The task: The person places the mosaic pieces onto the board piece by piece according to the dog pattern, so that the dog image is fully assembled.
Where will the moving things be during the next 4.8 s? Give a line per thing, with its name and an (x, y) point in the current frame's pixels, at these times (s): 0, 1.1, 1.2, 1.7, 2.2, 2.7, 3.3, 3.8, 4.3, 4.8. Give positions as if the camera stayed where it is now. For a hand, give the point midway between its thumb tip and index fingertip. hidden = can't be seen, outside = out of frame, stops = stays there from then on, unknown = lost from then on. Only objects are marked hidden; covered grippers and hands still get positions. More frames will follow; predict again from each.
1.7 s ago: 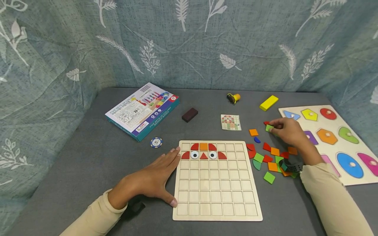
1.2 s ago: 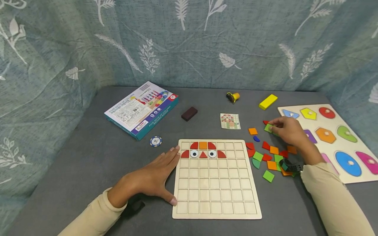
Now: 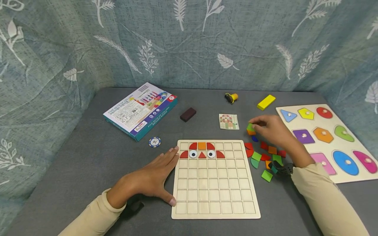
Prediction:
green square tile: (250, 127) (228, 136) (224, 138) (207, 143) (191, 155) (184, 160) (184, 150) (182, 162) stops
right hand: (242, 124) (218, 133) (214, 135) (197, 142) (183, 151) (177, 156) (177, 148) (174, 158) (176, 158) (177, 153)

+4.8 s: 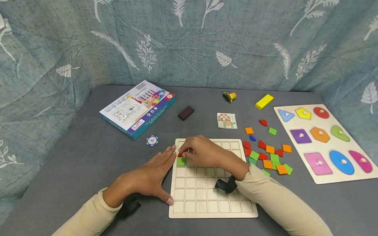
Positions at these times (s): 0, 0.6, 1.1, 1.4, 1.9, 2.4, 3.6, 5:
right hand: (175, 153) (193, 138) (214, 127) (227, 124) (242, 122) (253, 119) (254, 122) (253, 123)

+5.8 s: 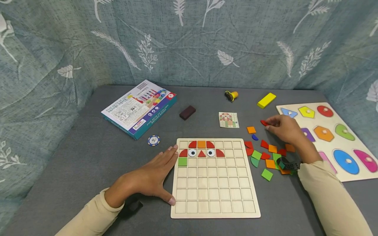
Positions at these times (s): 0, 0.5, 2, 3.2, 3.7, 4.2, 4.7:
red quarter-circle tile: (265, 144) (265, 144) (267, 132) (229, 137) (220, 143) (209, 150) (193, 158)
right hand: (256, 125) (254, 129) (251, 135) (220, 136) (211, 142) (201, 149) (188, 155)

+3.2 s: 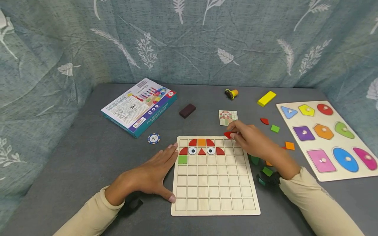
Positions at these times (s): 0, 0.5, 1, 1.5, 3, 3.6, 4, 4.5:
red quarter-circle tile: (229, 135) (220, 141) (209, 149) (193, 156) (193, 160) stops
right hand: (220, 134) (211, 140) (201, 148) (188, 153) (203, 138) (234, 122) (249, 119) (252, 120)

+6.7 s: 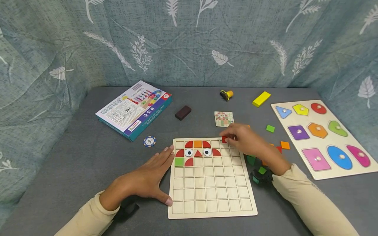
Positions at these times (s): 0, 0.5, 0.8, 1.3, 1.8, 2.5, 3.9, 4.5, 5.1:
red quarter-circle tile: (225, 139) (212, 152) (207, 160) stops
green square tile: (270, 128) (270, 128) (270, 128) (270, 128) (270, 128) hidden (270, 129) (258, 128) (235, 138)
right hand: (215, 137) (202, 150) (198, 157) (199, 158) (204, 148) (239, 127) (258, 128) (248, 127) (225, 136)

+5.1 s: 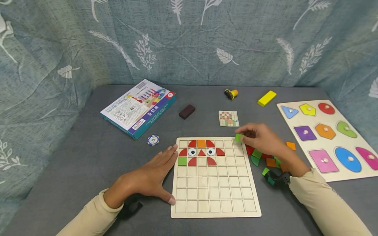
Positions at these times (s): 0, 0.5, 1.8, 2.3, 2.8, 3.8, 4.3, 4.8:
green square tile: (239, 138) (228, 151) (222, 160) stops
red square tile: (249, 143) (249, 143) (249, 143) (249, 143) (249, 143) (254, 135) (249, 130) (240, 133)
right hand: (229, 136) (219, 147) (213, 153) (227, 139) (239, 139) (243, 136) (237, 131) (229, 131)

